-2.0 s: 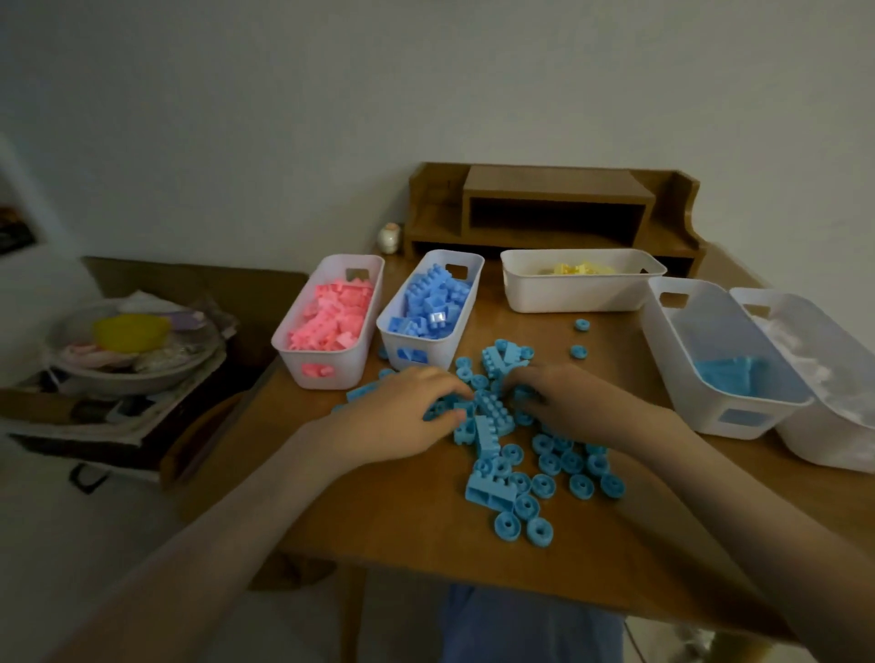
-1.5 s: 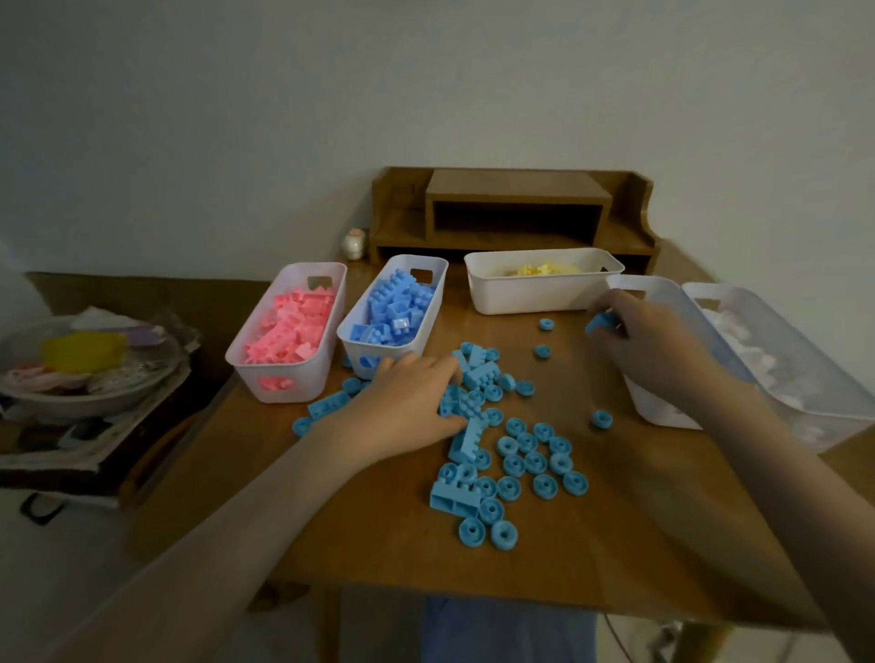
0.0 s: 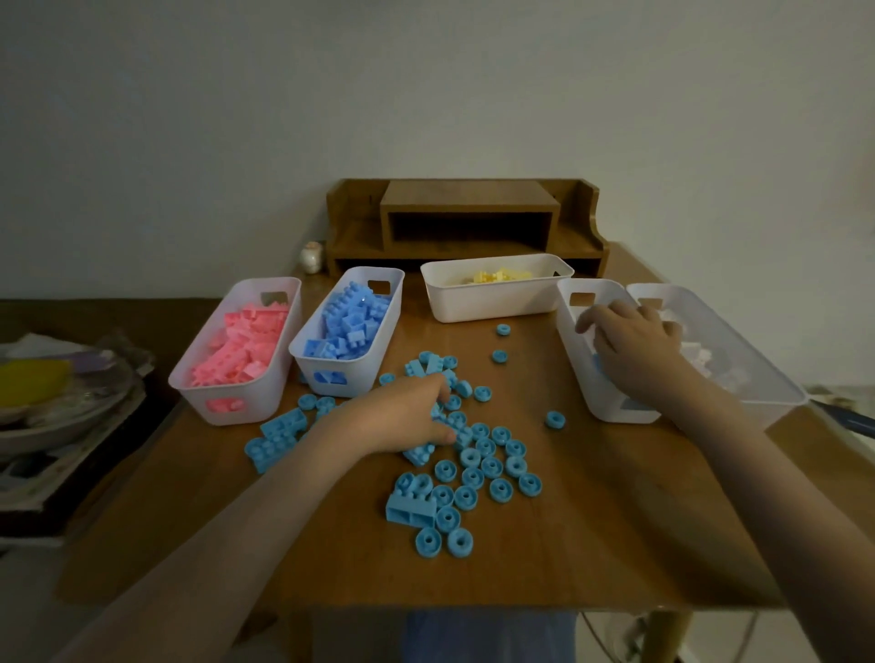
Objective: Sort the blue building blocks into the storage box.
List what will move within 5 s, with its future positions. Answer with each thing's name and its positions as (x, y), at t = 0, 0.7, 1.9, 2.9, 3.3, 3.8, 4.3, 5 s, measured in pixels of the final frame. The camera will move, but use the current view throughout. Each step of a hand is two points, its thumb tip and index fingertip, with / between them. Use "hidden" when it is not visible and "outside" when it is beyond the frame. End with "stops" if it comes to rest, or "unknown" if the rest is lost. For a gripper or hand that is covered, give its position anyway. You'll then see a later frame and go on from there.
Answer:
long teal building block: (417, 451) (443, 437) (504, 315) hidden hidden hidden hidden hidden
teal rectangular building block: (410, 509) (410, 509) (462, 372) hidden hidden hidden hidden hidden
handful of flat teal blocks: (276, 439) (276, 439) (276, 439) (276, 439) (277, 442) (278, 446) (303, 420) (415, 362)
left hand: (459, 430)/(452, 395) (403, 433)/(417, 434) (499, 326)/(513, 328) (592, 315)/(608, 279) (349, 402)/(400, 362) (298, 452)/(295, 392) (324, 418)/(314, 374) (436, 345)/(421, 323)
right hand: (600, 320)/(579, 320) (434, 416)/(437, 406) (490, 327)/(489, 315) (593, 311)/(591, 285) (410, 397)/(392, 368) (337, 430)/(311, 394) (367, 407)/(358, 378) (404, 336)/(382, 351)

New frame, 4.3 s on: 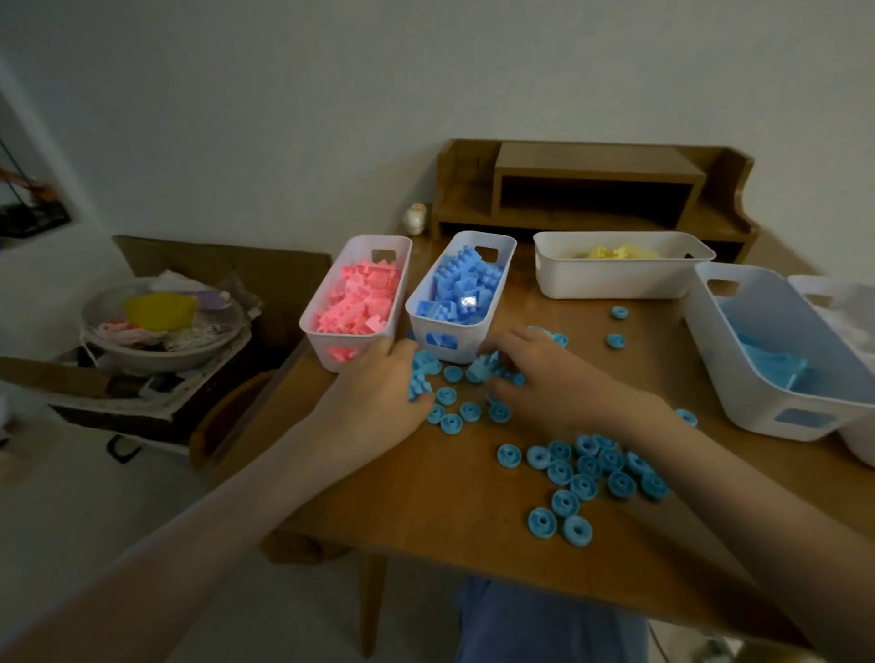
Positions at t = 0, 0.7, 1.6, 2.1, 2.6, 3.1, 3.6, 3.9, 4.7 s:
handful of flat teal blocks: (418, 379) (549, 335) (764, 334) hidden hidden hidden hidden hidden hidden
handful of small teal blocks: (546, 352) (546, 352) (546, 352) (546, 352) (558, 359) (559, 360) (573, 367) (598, 353) (759, 332)
left hand: (438, 380)/(428, 335) (570, 320)/(551, 294) (642, 333)/(632, 331) (523, 361)/(537, 326) (543, 365)/(543, 348) (543, 361)/(536, 354) (546, 352)/(552, 322) (548, 359)/(545, 331) (588, 386)/(549, 374)
right hand: (481, 375)/(472, 344) (538, 306)/(506, 320) (749, 330)/(763, 320) (571, 360)/(549, 314) (556, 382)/(556, 355) (573, 340)/(564, 322) (550, 379)/(540, 346) (576, 363)/(564, 328) (742, 321)/(748, 305)

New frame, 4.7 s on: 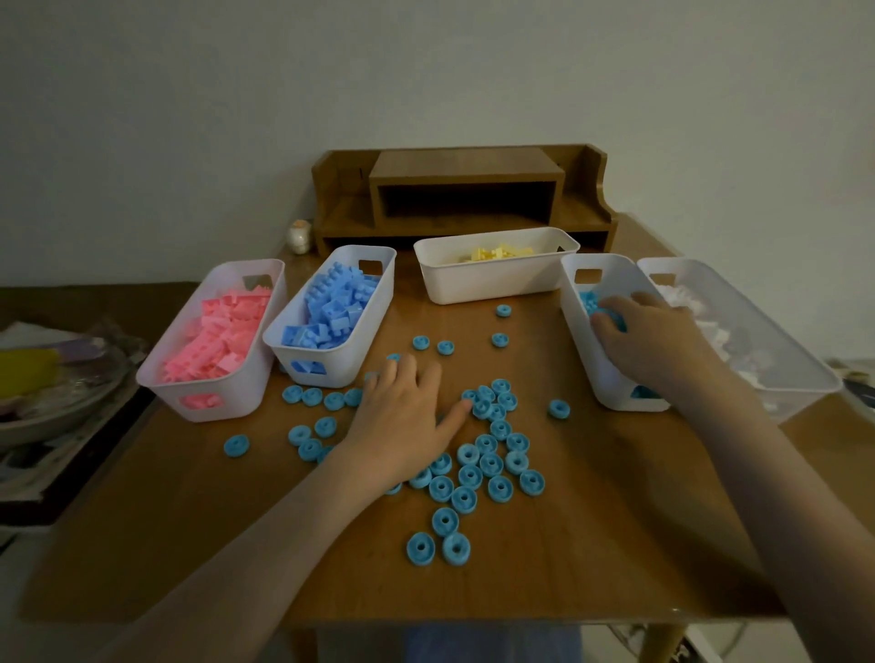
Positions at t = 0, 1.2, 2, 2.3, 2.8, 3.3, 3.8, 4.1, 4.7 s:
handful of teal toy wheels: (489, 401) (457, 398) (595, 296) hidden hidden hidden hidden hidden hidden
handful of teal toy wheels: (469, 481) (469, 481) (469, 481) (469, 481) (469, 481) (469, 481) (480, 452) (471, 440) (468, 408)
left hand: (467, 393)/(433, 385) (455, 388)/(440, 388) (593, 263)/(595, 274) (627, 238)/(639, 252) (627, 286)/(625, 291) (550, 480)/(542, 403) (460, 441)/(477, 401) (458, 424)/(450, 413) (455, 380)/(430, 413)
right hand: (596, 309)/(603, 292) (449, 374)/(479, 387) (614, 298)/(610, 250) (661, 241)/(626, 271) (633, 266)/(617, 282) (501, 388)/(491, 345) (490, 443)/(487, 415) (476, 422)/(480, 408) (474, 379)/(492, 395)

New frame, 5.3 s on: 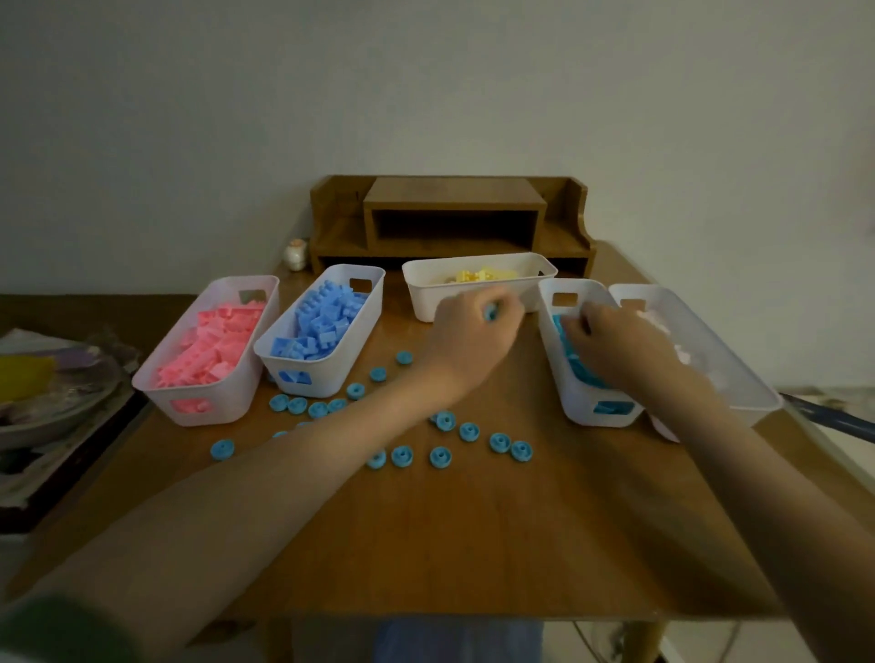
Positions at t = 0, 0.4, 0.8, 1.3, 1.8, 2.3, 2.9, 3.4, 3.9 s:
handful of teal toy wheels: (495, 442) (495, 442) (495, 442) (495, 442) (453, 427) (449, 414) hidden hidden hidden
left hand: (512, 293)/(519, 324) (589, 265)/(601, 287) (595, 296)/(596, 306) (586, 322)/(595, 320) (439, 449)/(419, 412) (436, 434)/(427, 418) (443, 395)/(431, 396) (559, 305)/(550, 310) (622, 345)/(611, 347)
right hand: (566, 308)/(584, 331) (600, 286)/(588, 294) (614, 277)/(598, 288) (594, 283)/(580, 285) (438, 428)/(430, 386) (427, 398)/(443, 396) (546, 263)/(559, 298) (607, 298)/(604, 311) (637, 316)/(621, 311)

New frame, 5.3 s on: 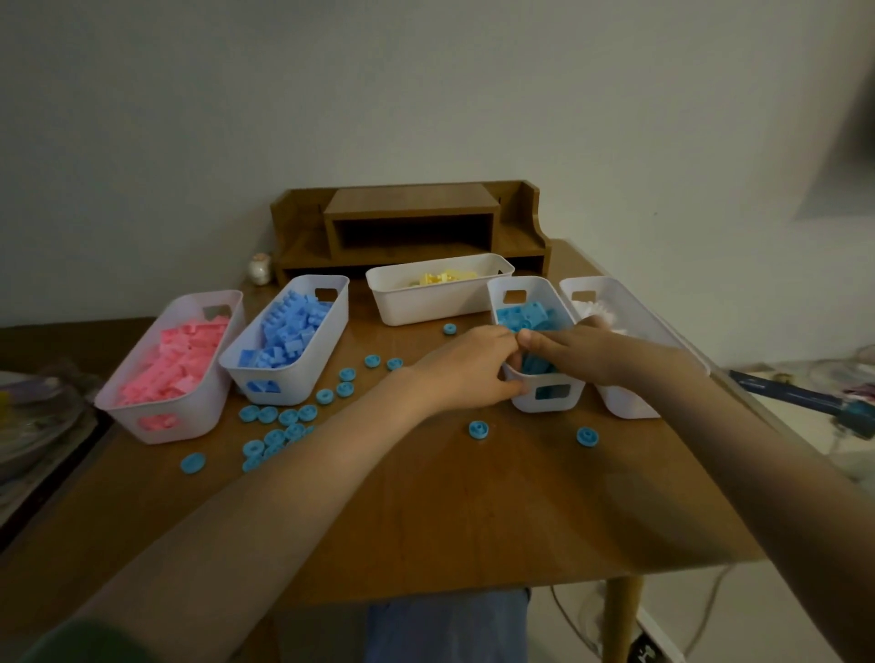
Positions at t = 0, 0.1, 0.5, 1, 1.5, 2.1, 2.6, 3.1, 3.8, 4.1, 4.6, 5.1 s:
teal toy wheel: (587, 436) (587, 436) (587, 436) (515, 427) (445, 418) (406, 386) (440, 406) (439, 392) hidden hidden hidden hidden
handful of teal toy wheels: (271, 443) (271, 443) (271, 443) (271, 443) (317, 441) (339, 435) (386, 405) (374, 394) (544, 321) (570, 321) hidden hidden
left hand: (532, 378)/(519, 366) (531, 378)/(524, 359) (508, 391)/(497, 329) (502, 441)/(488, 422) (329, 439)/(317, 424) (358, 423)/(341, 408) (406, 393)/(388, 370) (396, 386)/(376, 373) (565, 322)/(551, 311) (580, 325)/(583, 309) (472, 362)/(493, 326) (300, 436)/(289, 388)
right hand: (515, 333)/(515, 339) (511, 332)/(516, 349) (538, 383)/(547, 375) (576, 447)/(564, 434) (425, 426)/(404, 390) (394, 399)/(385, 387) (430, 413)/(427, 399) (426, 393)/(421, 382) (585, 313)/(559, 307) (615, 293)/(587, 288) (502, 341)/(481, 315) (385, 367)/(377, 325)

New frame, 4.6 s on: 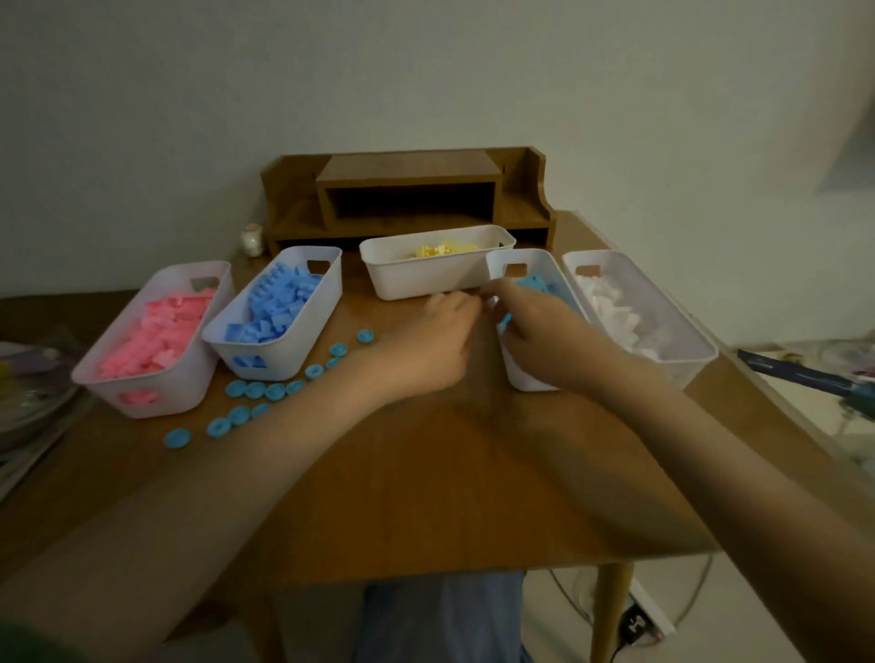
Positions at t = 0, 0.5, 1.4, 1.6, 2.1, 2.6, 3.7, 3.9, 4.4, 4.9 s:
handful of teal toy wheels: (273, 391) (273, 391) (259, 409) (261, 397) (288, 394) hidden hidden hidden hidden hidden
pair of teal toy wheels: hidden hidden hidden hidden hidden (295, 400) (295, 400) (295, 400) (295, 400) (257, 412)
left hand: (467, 338)/(490, 299) (287, 411)/(277, 361) (283, 397)/(265, 391) (279, 377)/(256, 360) (282, 389)/(282, 376) (317, 353)/(307, 352) (549, 310)/(550, 296) (504, 298)/(516, 300) (275, 394)/(296, 385) (231, 397)/(218, 405)
right hand: (499, 315)/(478, 287) (376, 341)/(368, 297) (286, 386)/(316, 383) (287, 384)/(317, 384) (312, 379)/(337, 385) (360, 316)/(380, 349) (563, 262)/(545, 247) (511, 261)/(494, 243) (289, 384)/(303, 365) (256, 411)/(270, 371)

